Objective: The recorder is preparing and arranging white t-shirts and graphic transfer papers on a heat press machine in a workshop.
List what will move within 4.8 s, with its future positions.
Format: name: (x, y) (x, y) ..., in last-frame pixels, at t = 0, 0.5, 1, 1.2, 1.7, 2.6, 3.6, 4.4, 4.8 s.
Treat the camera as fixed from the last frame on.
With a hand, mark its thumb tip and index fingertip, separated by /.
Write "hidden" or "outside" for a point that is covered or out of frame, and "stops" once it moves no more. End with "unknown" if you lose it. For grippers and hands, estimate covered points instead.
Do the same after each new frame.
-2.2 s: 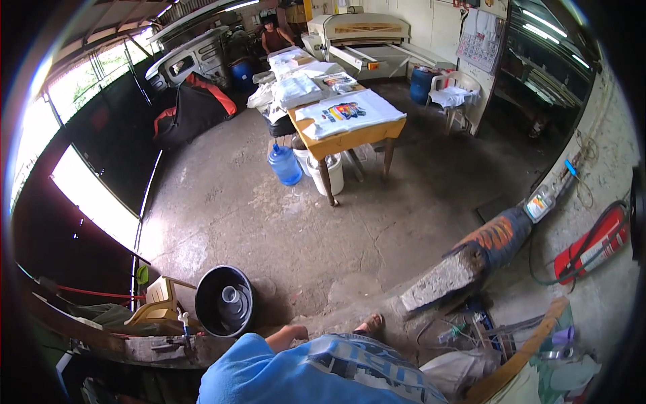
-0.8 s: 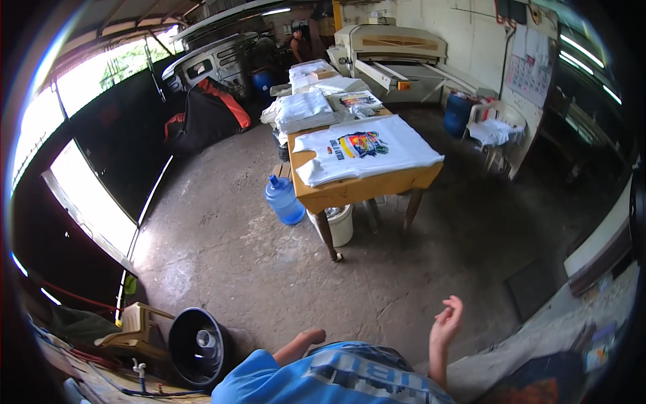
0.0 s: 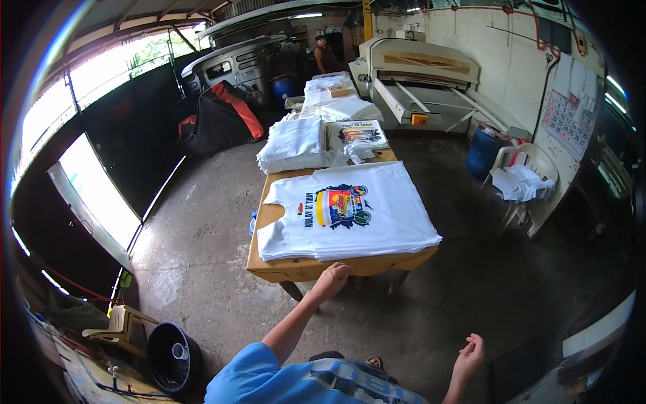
stack of printed white sleeveless shirts: (348, 207) (347, 208) (345, 218) (345, 220) (346, 222) (344, 218) (350, 211) (358, 214) (365, 203)
left hand: (346, 278)/(350, 271) (284, 243)/(274, 238) (275, 249)/(263, 243) (275, 250)/(263, 244) (275, 253)/(263, 246) (267, 247)/(266, 253) (353, 247)/(359, 238) (417, 244)/(416, 242) (439, 269)/(438, 252)
right hand: (472, 343)/(472, 335) (441, 228)/(441, 219) (415, 224)/(423, 214) (420, 214)/(429, 204) (423, 222)/(431, 221) (436, 234)/(439, 247) (430, 235)/(432, 232) (441, 352)/(441, 352) (458, 361)/(457, 363)

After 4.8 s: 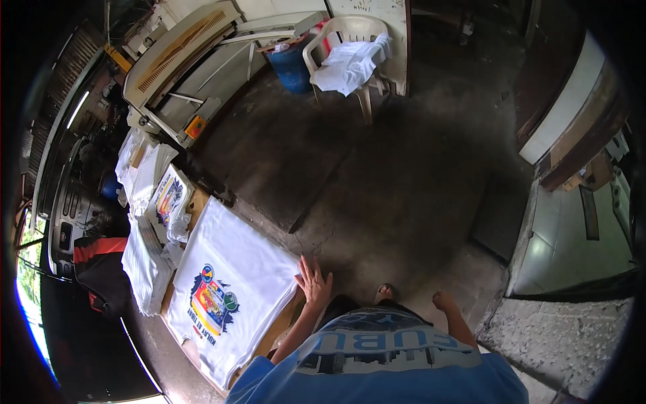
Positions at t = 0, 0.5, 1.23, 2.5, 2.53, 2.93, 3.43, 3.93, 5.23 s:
left hand: (330, 275)/(314, 260) (342, 273)/(337, 275) (344, 168)/(333, 157) (331, 176)/(307, 180) (329, 188)/(305, 193) (353, 212)/(333, 225) (291, 102)/(270, 102) (364, 78)/(350, 65) (351, 205)/(355, 215)
right hand: (433, 300)/(434, 299) (433, 303)/(433, 303) (447, 170)/(458, 156) (405, 81)/(408, 69) (396, 89)/(395, 76) (366, 110)/(352, 97) (335, 59)/(332, 45) (419, 100)/(414, 85) (347, 85)/(336, 76)

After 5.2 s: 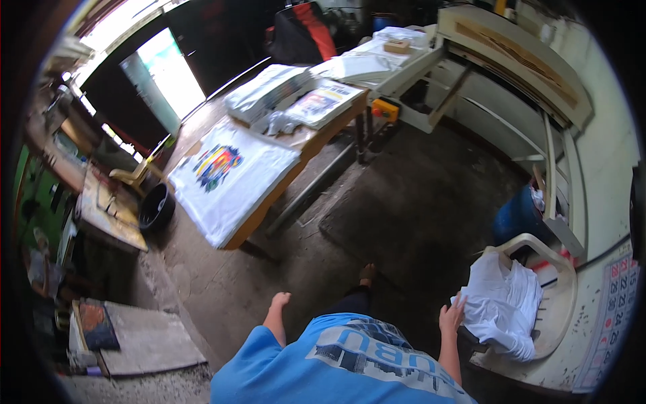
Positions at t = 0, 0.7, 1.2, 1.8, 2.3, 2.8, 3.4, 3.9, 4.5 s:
left hand: (291, 294)/(286, 295) (361, 234)/(359, 235) (358, 252)/(355, 254) (362, 265)/(361, 266) (330, 268)/(327, 270) (358, 239)/(356, 239) (373, 242)/(371, 244) (371, 245)/(369, 246) (342, 255)/(339, 256)
right hand: (444, 307)/(461, 293) (436, 305)/(439, 304) (461, 271)/(460, 271) (445, 210)/(444, 210) (418, 248)/(416, 247) (436, 305)/(435, 306) (454, 287)/(454, 287) (455, 267)/(454, 266) (428, 284)/(427, 284)

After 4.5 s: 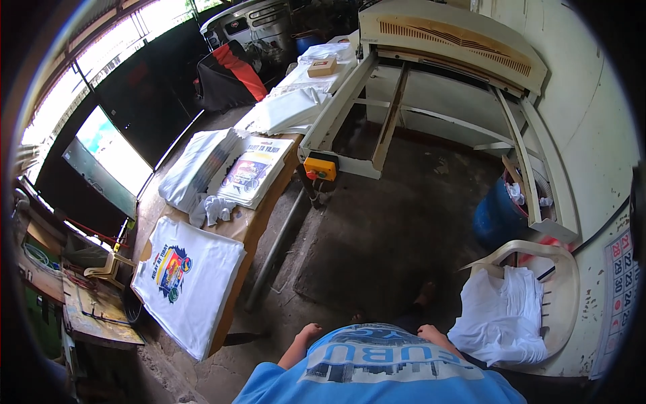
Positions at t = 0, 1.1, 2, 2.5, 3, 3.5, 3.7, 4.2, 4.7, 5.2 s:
left hand: (323, 330)/(321, 329) (337, 321)/(335, 321) (335, 331)/(332, 330) (320, 340)/(319, 340) (321, 323)/(322, 321) (262, 312)/(259, 315) (358, 247)/(358, 246) (322, 267)/(322, 266) (283, 372)/(280, 374) (362, 235)/(362, 234)
right hand: (418, 334)/(418, 331) (427, 296)/(428, 301) (514, 386)/outside outside (414, 254)/(420, 256) (518, 332)/(513, 340) (481, 286)/(479, 294) (427, 262)/(431, 267) (454, 319)/(459, 316) (389, 229)/(385, 218)

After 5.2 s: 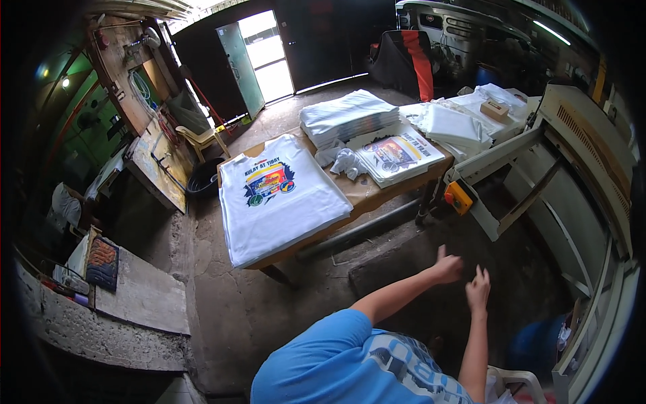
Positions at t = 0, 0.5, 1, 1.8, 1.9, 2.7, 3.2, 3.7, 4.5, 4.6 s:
left hand: (451, 276)/(451, 274) (244, 337)/(239, 335) (456, 257)/(458, 257) (303, 316)/(299, 315) (350, 295)/(349, 293) (267, 346)/(256, 338) (435, 279)/(437, 278) (322, 313)/(320, 313) (417, 303)/(417, 302) (388, 306)/(387, 305)
right hand: (472, 287)/(476, 276) outside (489, 281)/(488, 284) (438, 400)/(440, 396) (449, 371)/(450, 365) outside (469, 324)/(470, 322) outside (449, 321)/(450, 318) (442, 346)/(444, 343)

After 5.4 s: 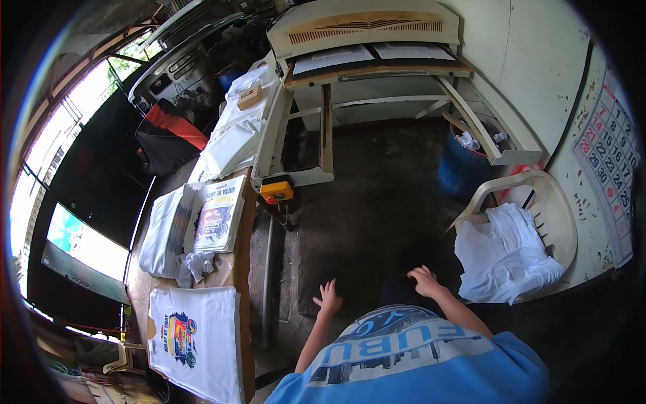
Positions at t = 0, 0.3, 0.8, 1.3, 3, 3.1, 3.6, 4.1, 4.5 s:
white sleeveless shirt: (331, 59) (331, 59) (331, 59) (331, 59) (323, 136) (314, 144) (317, 156) stops
white sleeveless shirt: (414, 52) (414, 52) (414, 52) (414, 52) (414, 52) (414, 52) (409, 71) (375, 104) (408, 125)
white transfer paper sheet: hidden (340, 59) (340, 59) (340, 59) (314, 101) (307, 109) (305, 121) stops
white transfer paper sheet: hidden (435, 72) (435, 72) (435, 72) (435, 72) (435, 72) (428, 73) (392, 100) (413, 112)
left hand: (342, 299)/(333, 284) (350, 322)/(324, 311) (323, 357)/(317, 356) (312, 215)/(313, 213) (245, 185)/(243, 187) (228, 209)/(226, 213) (228, 230)/(228, 232) (275, 157)/(269, 158) (281, 161)/(275, 160)
right hand: (416, 287)/(412, 277) (422, 298)/(437, 275) (461, 300)/(464, 296) (456, 309)/(459, 307) (429, 124)/(432, 125) (420, 119)/(426, 119) (417, 112)/(419, 113) (367, 179)/(371, 178) (391, 136)/(396, 131)

